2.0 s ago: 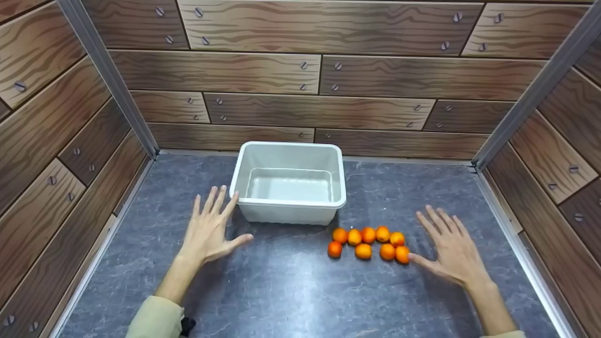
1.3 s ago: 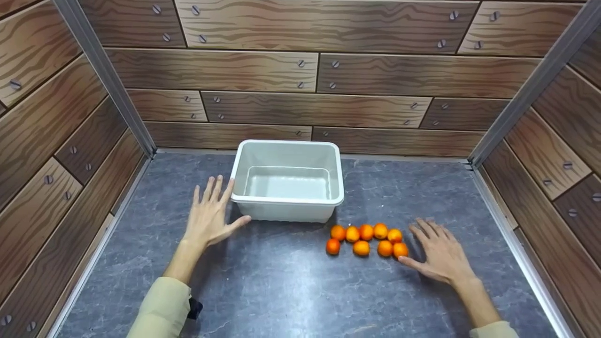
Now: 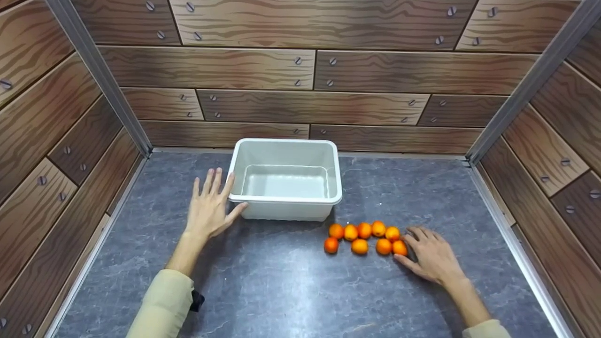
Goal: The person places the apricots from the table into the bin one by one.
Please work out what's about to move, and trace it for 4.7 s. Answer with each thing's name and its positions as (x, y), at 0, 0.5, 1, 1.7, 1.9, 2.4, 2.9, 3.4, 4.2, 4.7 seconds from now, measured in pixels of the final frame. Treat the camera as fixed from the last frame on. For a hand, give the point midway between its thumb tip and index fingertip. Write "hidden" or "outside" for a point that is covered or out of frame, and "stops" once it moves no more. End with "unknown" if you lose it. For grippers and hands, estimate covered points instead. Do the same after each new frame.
small orange apricot: (399, 248) (402, 248) (391, 233) (368, 219) (362, 216) (345, 203) (335, 194) (323, 186) (312, 178) (268, 195)
right hand: (403, 249) (407, 250) (395, 235) (374, 222) (367, 219) (352, 208) (343, 198) (330, 191) (320, 183) (321, 184)

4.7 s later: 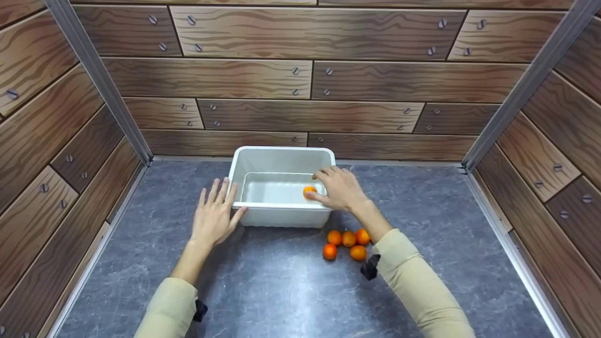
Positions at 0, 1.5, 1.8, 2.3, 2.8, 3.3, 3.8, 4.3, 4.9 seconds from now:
small orange apricot: (390, 241) (390, 241) (390, 241) (390, 241) (390, 241) (390, 241) (391, 239) (394, 231) (385, 218)
right hand: (319, 191) (360, 217) (370, 226) (384, 235) (390, 239) (392, 240) (396, 241) (399, 233) (391, 222)

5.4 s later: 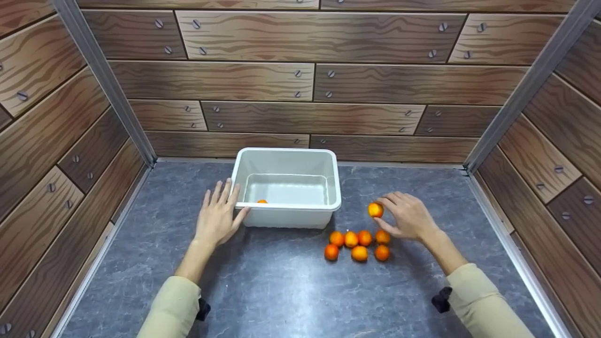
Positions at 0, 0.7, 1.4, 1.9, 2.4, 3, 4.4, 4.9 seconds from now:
small orange apricot: (376, 209) (349, 199) (319, 191) (310, 187) (307, 189) (294, 191) stops
right hand: (381, 213) (355, 202) (327, 195) (316, 192) (314, 194) (318, 194) (363, 219) (377, 227)

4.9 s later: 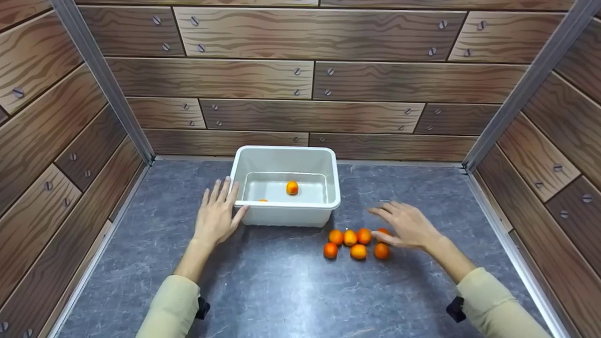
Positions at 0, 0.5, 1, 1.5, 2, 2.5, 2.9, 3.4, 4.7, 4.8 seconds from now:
small orange apricot: (383, 234) (383, 234) (383, 234) (383, 234) (383, 232) (381, 230) (379, 227) (373, 215) (340, 188) (335, 187)
right hand: (376, 225) (385, 231) (389, 234) (388, 234) (388, 233) (387, 232) (386, 229) (379, 219) (346, 192) (342, 191)

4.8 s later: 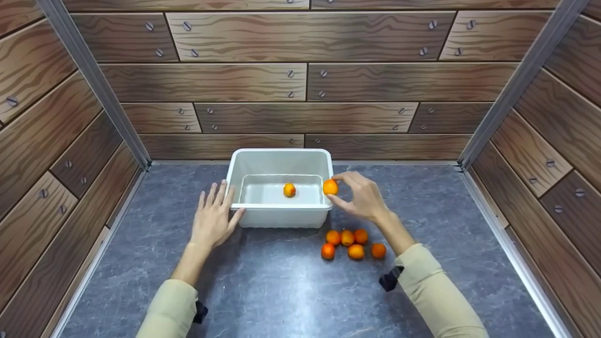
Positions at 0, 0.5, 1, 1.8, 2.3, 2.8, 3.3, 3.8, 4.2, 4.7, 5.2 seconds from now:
small orange apricot: (330, 188) (317, 188) (308, 190) hidden hidden hidden hidden hidden hidden hidden hidden
right hand: (338, 192) (325, 193) (317, 195) (318, 196) (327, 203) (343, 207) (356, 221) (369, 235) (376, 243) (380, 251) (380, 253)

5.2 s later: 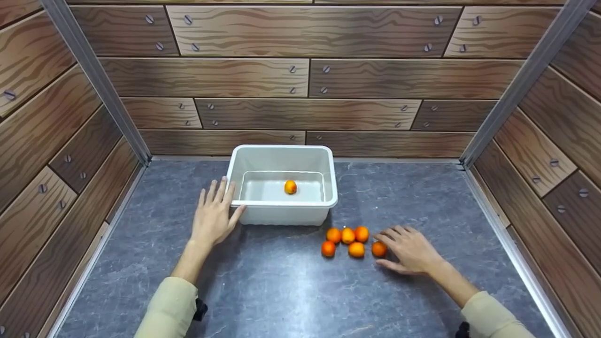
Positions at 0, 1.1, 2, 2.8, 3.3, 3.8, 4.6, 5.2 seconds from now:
small orange apricot: (378, 249) (379, 242) (362, 221) (344, 203) (335, 195) (322, 189) (314, 186) (314, 199)
right hand: (381, 251) (384, 244) (367, 224) (349, 206) (340, 198) (328, 193) (320, 191) (319, 192)

